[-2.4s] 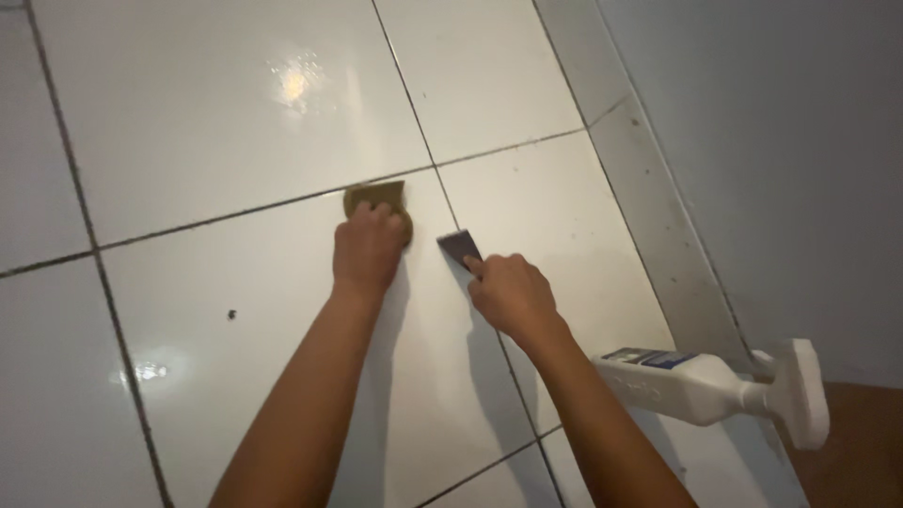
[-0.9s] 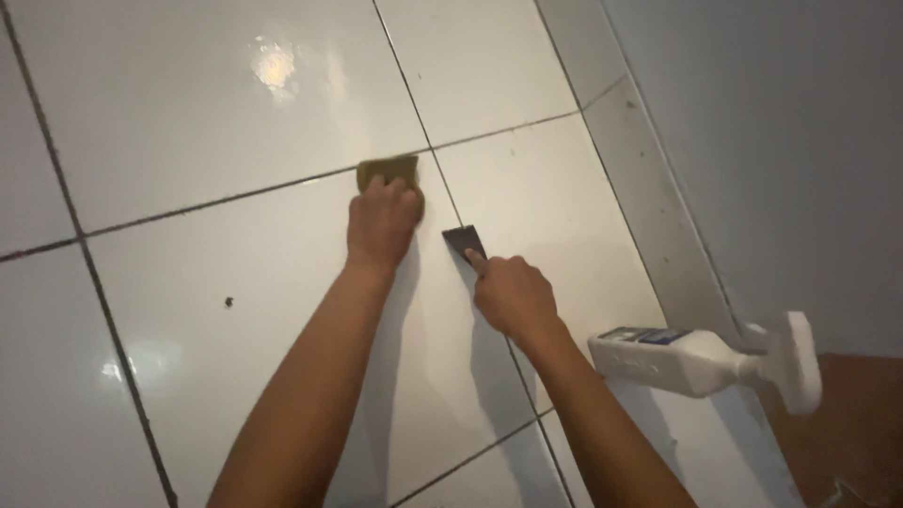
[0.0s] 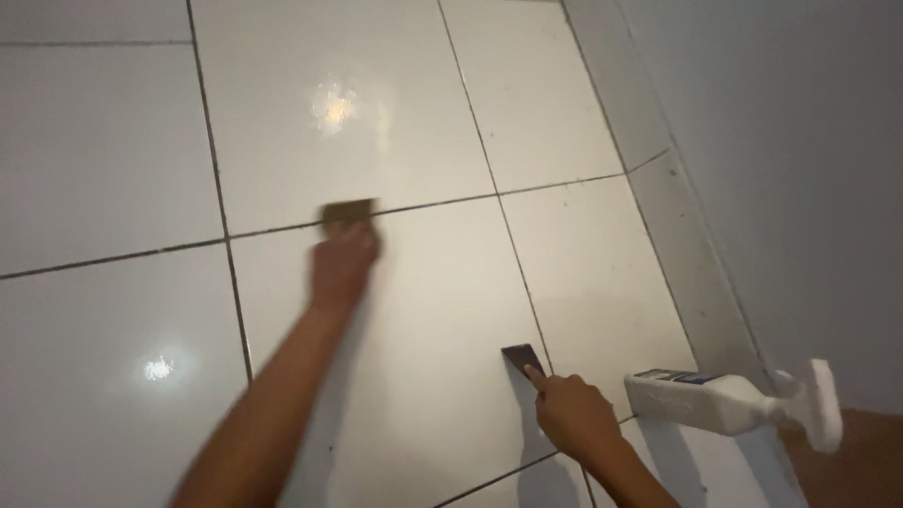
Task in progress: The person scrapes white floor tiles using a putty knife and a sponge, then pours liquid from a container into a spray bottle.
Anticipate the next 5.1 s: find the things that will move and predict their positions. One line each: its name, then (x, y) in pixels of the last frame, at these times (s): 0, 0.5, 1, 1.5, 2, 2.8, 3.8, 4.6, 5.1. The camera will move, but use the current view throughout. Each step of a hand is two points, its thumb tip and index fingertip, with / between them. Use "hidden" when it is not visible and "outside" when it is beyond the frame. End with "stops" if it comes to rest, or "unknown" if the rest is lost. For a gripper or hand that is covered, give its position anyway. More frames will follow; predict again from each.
olive green sponge: (348, 223) (479, 276) (332, 234) (328, 241) (328, 237) (376, 257) (418, 210) (419, 239) (486, 238)
dark putty knife: (526, 364) (515, 374) (455, 264) (454, 267) (448, 283) (484, 324) (514, 263) (512, 268) (624, 244)
left hand: (361, 245)/(363, 244) (483, 299)/(483, 295) (344, 261)/(347, 265) (342, 265)/(344, 271) (342, 264)/(345, 269) (381, 283)/(382, 284) (433, 230)/(435, 238) (418, 262)/(421, 262) (479, 265)/(481, 258)
right hand: (543, 395)/(529, 367) (534, 400)/(518, 376) (478, 293)/(459, 270) (481, 292)/(457, 270) (473, 316)/(456, 286) (500, 352)/(490, 333) (521, 293)/(517, 275) (508, 307)/(514, 275) (659, 285)/(631, 259)

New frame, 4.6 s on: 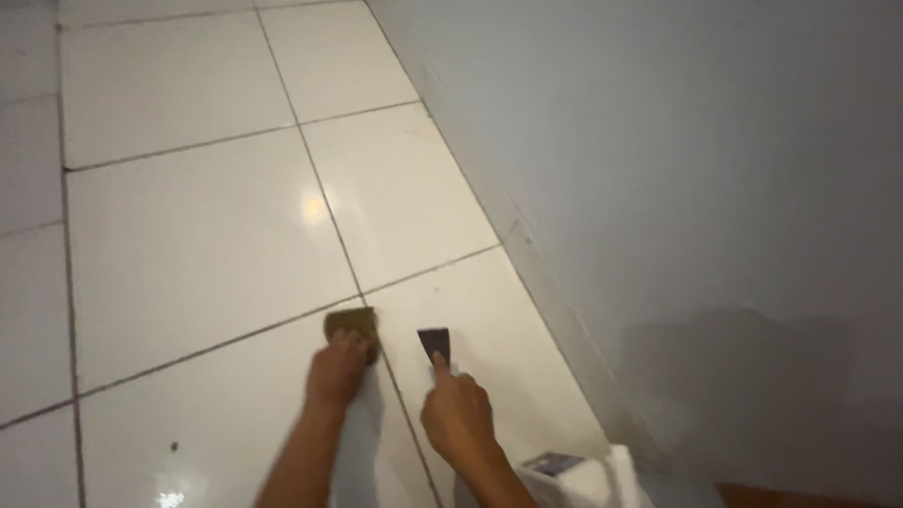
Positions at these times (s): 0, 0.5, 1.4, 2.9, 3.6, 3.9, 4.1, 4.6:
olive green sponge: (351, 329) (424, 311) (364, 261) (486, 237) (440, 224) (394, 308) (374, 367) (516, 402)
dark putty knife: (436, 349) (513, 319) (524, 405) (567, 452) (557, 441) (513, 456) outside (569, 447)
left hand: (353, 354)/(359, 352) (421, 341)/(423, 333) (379, 286)/(382, 287) (484, 261)/(487, 261) (441, 250)/(443, 247) (401, 332)/(406, 326) (381, 391)/(384, 387) (514, 431)/(513, 427)
right hand: (436, 393)/(441, 354) (554, 359)/(528, 331) (531, 464)/(536, 424) outside/(564, 463) (552, 502)/(560, 449) outside/(516, 463) outside/(486, 498) (616, 478)/(589, 451)

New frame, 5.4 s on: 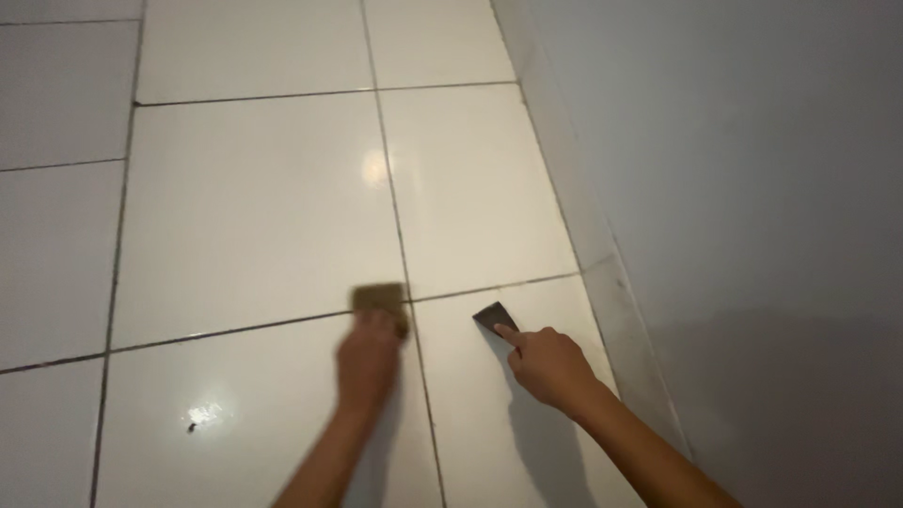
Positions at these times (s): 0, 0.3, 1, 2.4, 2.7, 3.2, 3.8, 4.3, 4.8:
olive green sponge: (380, 306) (389, 300) (342, 284) (363, 284) (364, 287) (368, 287) (389, 294) (417, 307) (421, 316)
dark putty knife: (498, 322) (467, 284) (463, 293) (431, 289) (427, 288) (453, 289) (499, 328) (499, 354) (499, 297)
left hand: (384, 335)/(386, 329) (396, 334)/(398, 319) (355, 309)/(351, 298) (373, 313)/(378, 305) (372, 315)/(378, 310) (374, 316)/(378, 310) (391, 321)/(397, 316) (420, 339)/(424, 334) (425, 350)/(428, 340)
right hand: (519, 353)/(499, 330) (487, 315)/(473, 291) (495, 324)/(471, 304) (446, 328)/(434, 292) (438, 323)/(429, 292) (462, 313)/(455, 290) (512, 356)/(503, 329) (507, 376)/(499, 353) (514, 332)/(507, 308)

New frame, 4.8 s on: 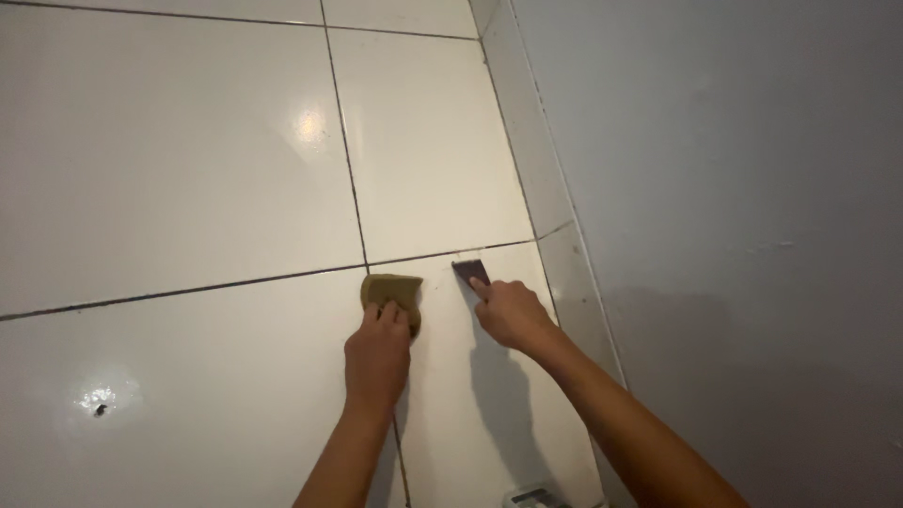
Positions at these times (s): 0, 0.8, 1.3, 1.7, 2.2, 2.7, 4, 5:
olive green sponge: (391, 298) (391, 297) (400, 309) (411, 317) (441, 282) (441, 282) (441, 282) (453, 270)
dark putty knife: (473, 277) (512, 369) (506, 350) (507, 339) (518, 379) (524, 406) (524, 358) (519, 370)
white spray bottle: (536, 500) (536, 500) (536, 500) (536, 500) (530, 468) (378, 356) outside hidden
left hand: (395, 333)/(398, 322) (397, 332)/(401, 329) (397, 339)/(402, 334) (407, 342)/(403, 330) outside/(506, 419) (417, 405)/(383, 395) (120, 460)/outside (395, 281)/(401, 259)
right hand: (488, 314)/(480, 287) (530, 403)/(513, 373) (528, 393)/(512, 362) (523, 377)/(508, 343) (542, 421)/(527, 383) (535, 447)/(522, 413) (532, 375)/(545, 395) (534, 397)/(532, 405)

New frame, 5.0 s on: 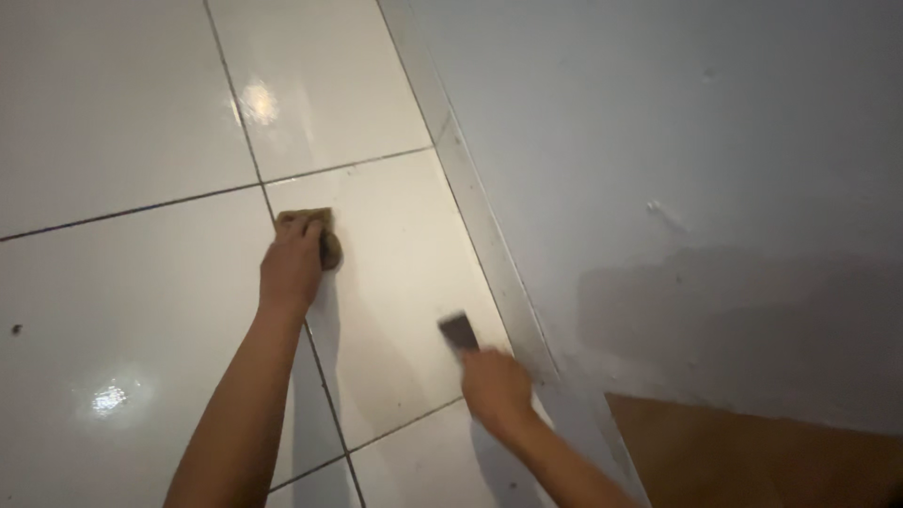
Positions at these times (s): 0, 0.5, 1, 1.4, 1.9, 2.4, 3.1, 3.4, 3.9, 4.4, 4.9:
olive green sponge: (310, 233) (324, 302) (329, 315) (333, 321) (332, 322) (336, 326) (331, 329) (405, 339) (244, 246) (250, 273) (221, 243)
dark putty knife: (459, 334) (453, 330) (446, 328) (440, 318) (440, 319) (438, 324) (441, 340) (493, 354) (465, 356) (431, 312) (402, 271)
left hand: (314, 248)/(321, 224) (349, 308)/(358, 291) (371, 322)/(376, 306) (375, 332)/(380, 313) (375, 335)/(380, 314) (380, 337)/(381, 318) (377, 334)/(378, 315) (437, 360)/(445, 343) (290, 253)/(293, 238) (318, 291)/(323, 278) (311, 274)/(317, 266)
right hand: (473, 361)/(474, 369) (468, 359)/(482, 324) (462, 374)/(451, 330) (455, 363)/(442, 319) (456, 364)/(445, 320) (451, 365)/(441, 325) (463, 383)/(444, 341) (496, 402)/(495, 367) (477, 398)/(467, 365) (448, 336)/(428, 306) (428, 309)/(404, 278)

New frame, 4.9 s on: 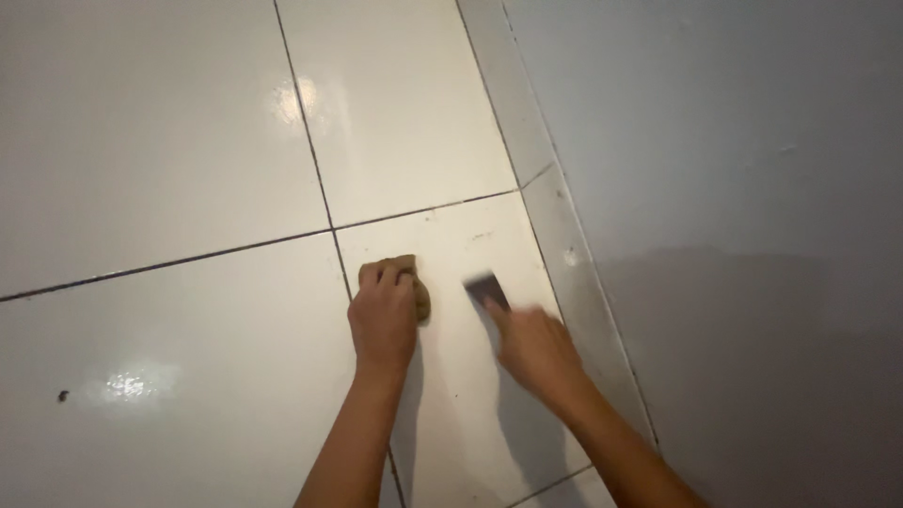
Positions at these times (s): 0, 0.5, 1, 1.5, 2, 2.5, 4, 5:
olive green sponge: (395, 282) (395, 282) (390, 284) (383, 288) (387, 285) (389, 279) (371, 288) (363, 291)
dark putty knife: (487, 294) (436, 225) (495, 234) (503, 303) (516, 251) (550, 354) (478, 300) (449, 291)
left hand: (397, 295)/(403, 287) (401, 296)/(406, 290) (398, 300)/(403, 297) (387, 301)/(394, 297) (396, 305)/(401, 301) (400, 291)/(406, 295) (389, 308)/(388, 289) (373, 294)/(381, 285)
right hand: (517, 336)/(487, 301) (465, 269)/(439, 235) (508, 252)/(516, 271) (519, 325)/(497, 298) (529, 267)/(522, 262) (571, 391)/(553, 361) (505, 340)/(487, 308) (474, 320)/(444, 287)

